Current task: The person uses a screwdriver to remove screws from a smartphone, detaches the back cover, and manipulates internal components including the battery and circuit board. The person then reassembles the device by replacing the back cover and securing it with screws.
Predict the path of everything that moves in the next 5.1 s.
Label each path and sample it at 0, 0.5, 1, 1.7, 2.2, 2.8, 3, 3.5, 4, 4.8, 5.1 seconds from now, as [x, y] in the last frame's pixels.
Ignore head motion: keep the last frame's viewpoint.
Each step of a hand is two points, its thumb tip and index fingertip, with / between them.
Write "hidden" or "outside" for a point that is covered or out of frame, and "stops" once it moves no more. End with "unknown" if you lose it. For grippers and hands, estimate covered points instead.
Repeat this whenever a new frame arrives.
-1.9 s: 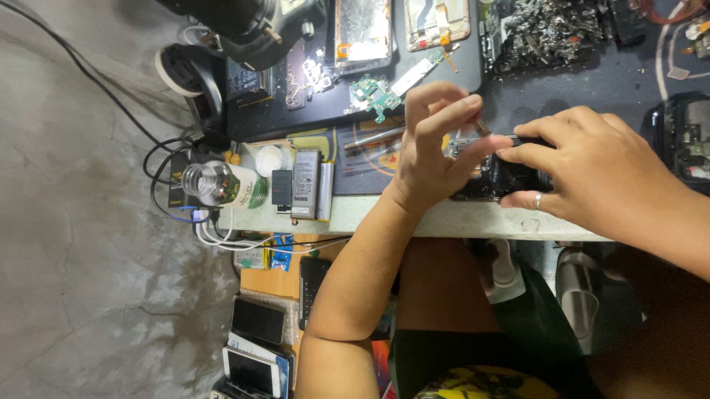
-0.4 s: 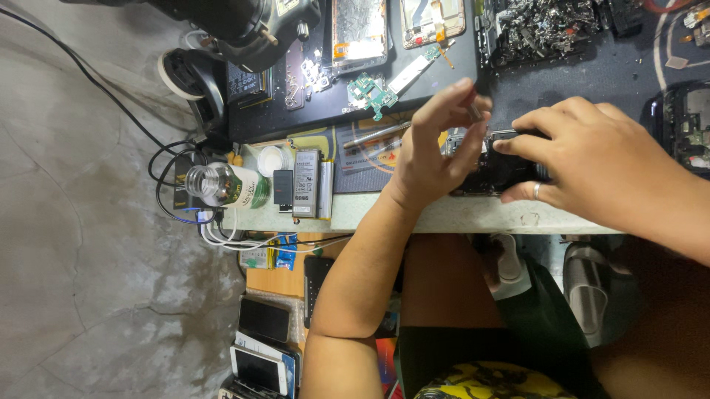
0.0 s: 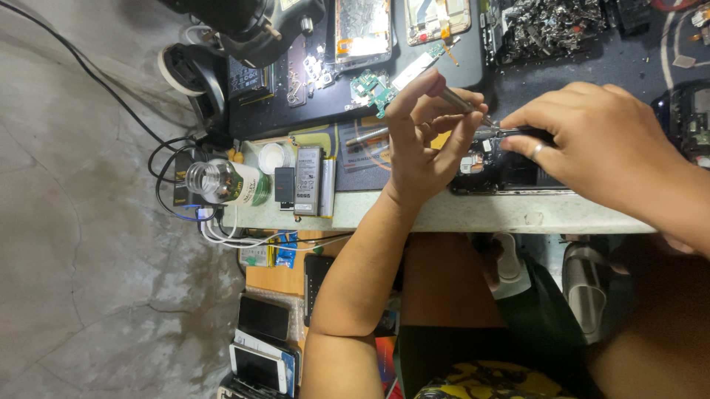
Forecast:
red-capped precision screwdriver: [460, 103] [457, 103] [460, 122] [465, 121] [461, 121] [480, 122] [480, 125] [477, 127] [483, 122] [483, 123] [471, 112]
opened black smartphone: [530, 162] [530, 162] [522, 159] [531, 157] [528, 156] [542, 157] [547, 157] [544, 159] [551, 152] [559, 153] [552, 151]
left hand: [474, 118]/[434, 75] [471, 116]/[426, 73] [470, 132]/[446, 97] [472, 131]/[452, 94] [470, 130]/[449, 97] [483, 130]/[466, 98] [490, 138]/[469, 106] [485, 132]/[467, 106] [479, 129]/[471, 96] [488, 129]/[474, 98] [476, 124]/[457, 85]
right hand: [509, 150]/[516, 127] [496, 123]/[499, 115] [511, 201]/[494, 131] [509, 201]/[496, 128] [507, 201]/[492, 126] [512, 202]/[496, 126] [507, 204]/[499, 125] [509, 202]/[491, 125] [515, 200]/[492, 122] [507, 162]/[494, 126] [505, 161]/[493, 125]

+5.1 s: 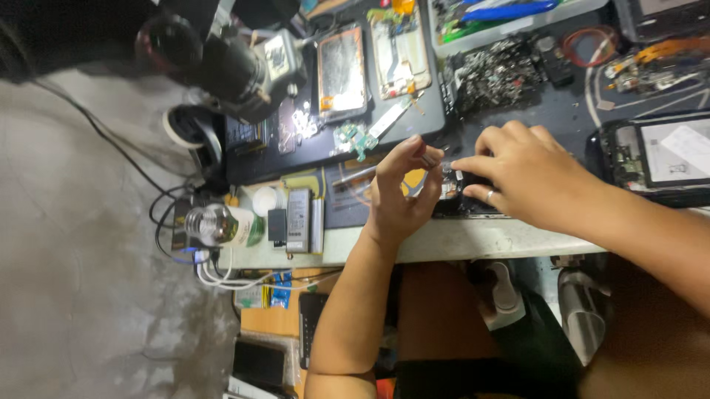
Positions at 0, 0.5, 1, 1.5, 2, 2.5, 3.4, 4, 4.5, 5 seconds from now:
red-capped precision screwdriver: [430, 158] [420, 163] [411, 164] [406, 166] [406, 166] [406, 165] [391, 167] [424, 172] [445, 181] [464, 180]
left hand: [438, 167]/[414, 139] [433, 171]/[397, 146] [424, 171]/[381, 144] [416, 167]/[377, 144] [418, 166]/[386, 147] [417, 166]/[385, 147] [402, 169]/[357, 156] [429, 178]/[393, 157] [451, 191]/[426, 162] [464, 192]/[460, 167]
right hand: [470, 197]/[456, 166] [467, 196]/[459, 172] [461, 184]/[461, 176] [456, 229]/[446, 169] [467, 230]/[459, 167] [485, 200]/[485, 167] [450, 192]/[442, 185] [458, 273]/[425, 229] [450, 262]/[417, 230] [451, 263]/[425, 231]

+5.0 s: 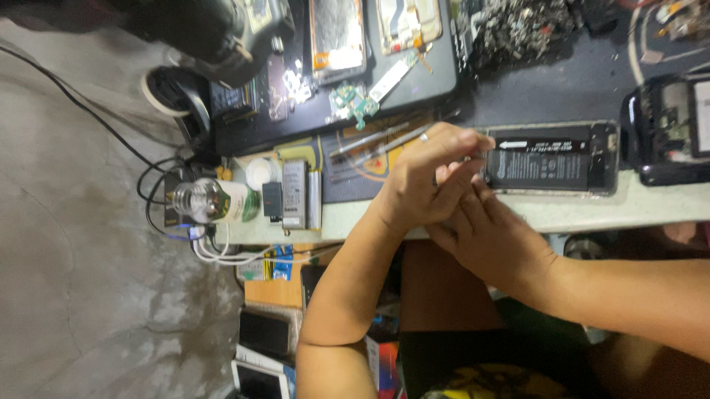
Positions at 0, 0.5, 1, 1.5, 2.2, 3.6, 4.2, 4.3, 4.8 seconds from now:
red-capped precision screwdriver: [477, 151] [486, 143] [485, 144] [477, 147] [477, 149] [476, 138] [470, 135] [471, 137] [463, 130]
left hand: [476, 163]/[475, 136] [485, 157]/[487, 120] [479, 158]/[475, 132] [490, 154]/[471, 121] [482, 156]/[477, 129] [480, 152]/[473, 113] [476, 146]/[452, 107] [476, 150]/[461, 110] [469, 142]/[449, 103]
right hand: [456, 239]/[429, 204] [452, 240]/[426, 205] [455, 235]/[431, 203] [456, 236]/[426, 204] [457, 233]/[431, 197] [502, 174]/[493, 152] [486, 172]/[482, 155] [485, 171]/[483, 155] [481, 170]/[493, 155]

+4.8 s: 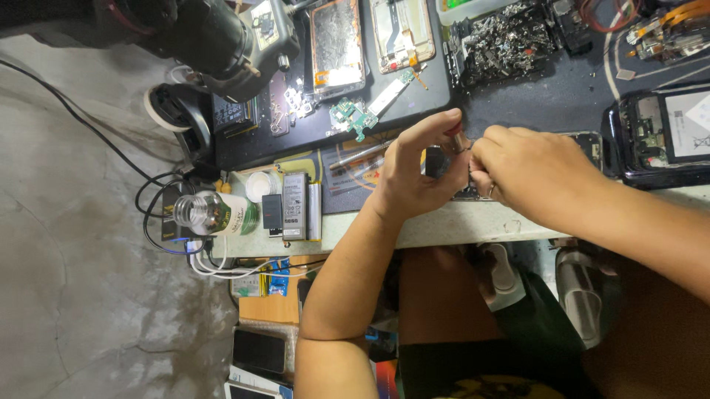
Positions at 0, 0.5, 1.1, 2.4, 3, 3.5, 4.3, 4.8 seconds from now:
red-capped precision screwdriver: [459, 139] [447, 131] [437, 124] [438, 200] [452, 197] [465, 193] [468, 189] [454, 190]
left hand: [465, 150]/[446, 113] [460, 142]/[420, 101] [455, 137]/[411, 102] [446, 206]/[412, 190] [456, 200]/[436, 184] [482, 197]/[463, 175] [479, 189]/[460, 175] [469, 191]/[444, 176]
right hand: [477, 178]/[487, 164] [478, 155]/[477, 157] [480, 153]/[476, 149] [467, 178]/[449, 151] [473, 192]/[460, 165] [480, 197]/[466, 181] [477, 192]/[470, 183] [477, 196]/[464, 184]

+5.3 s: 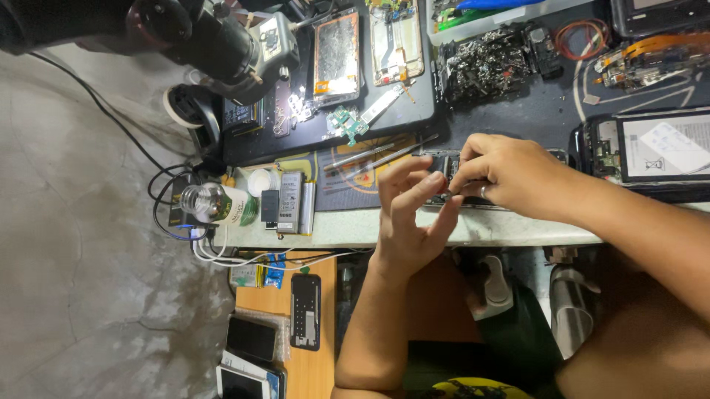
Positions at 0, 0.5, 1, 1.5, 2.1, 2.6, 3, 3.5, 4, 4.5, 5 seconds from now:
red-capped precision screwdriver: [443, 188] [428, 188] [406, 180] [401, 188] [403, 190] [407, 192] [409, 190] [410, 191] [419, 200] [416, 196] [416, 193]
left hand: [456, 196]/[434, 176] [440, 187]/[404, 166] [423, 183]/[374, 165] [415, 188]/[373, 174] [415, 191]/[381, 176] [419, 192]/[388, 178] [418, 193]/[390, 173] [415, 194]/[391, 174] [430, 199]/[407, 186] [428, 196]/[403, 186] [427, 192]/[403, 180]
right hand: [465, 195]/[454, 189] [465, 198]/[454, 189] [459, 194]/[460, 186] [458, 203]/[455, 185] [457, 208]/[450, 186] [456, 207]/[451, 186] [458, 209]/[451, 188] [458, 210]/[450, 187] [459, 209]/[451, 183] [443, 199]/[443, 163] [439, 208]/[430, 156]

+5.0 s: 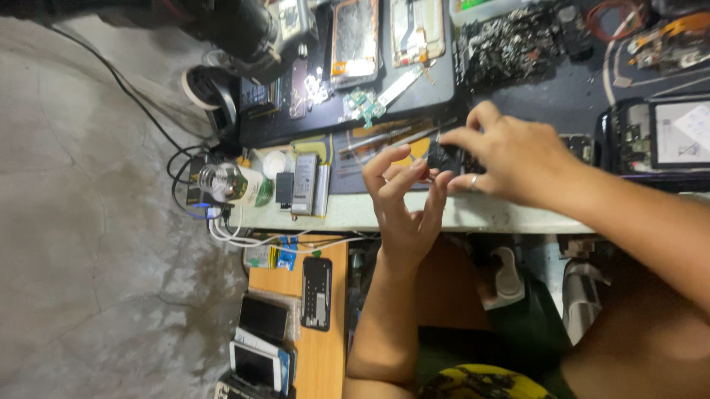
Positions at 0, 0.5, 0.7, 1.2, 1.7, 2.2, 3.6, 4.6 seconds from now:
red-capped precision screwdriver: [432, 174] [429, 174] [425, 173] [428, 174] [415, 172] [408, 171] [407, 182] [414, 172]
left hand: [443, 174]/[418, 160] [442, 174]/[420, 160] [431, 178]/[413, 159] [433, 177]/[414, 157] [430, 169]/[396, 152] [416, 172]/[368, 158] [416, 179]/[383, 172] [423, 176]/[391, 161]
right hand: [454, 192]/[447, 139] [501, 178]/[435, 165] [486, 177]/[447, 159] [490, 180]/[447, 163] [480, 185]/[482, 165] [459, 189]/[457, 176] [467, 186]/[451, 167] [466, 191]/[453, 168]

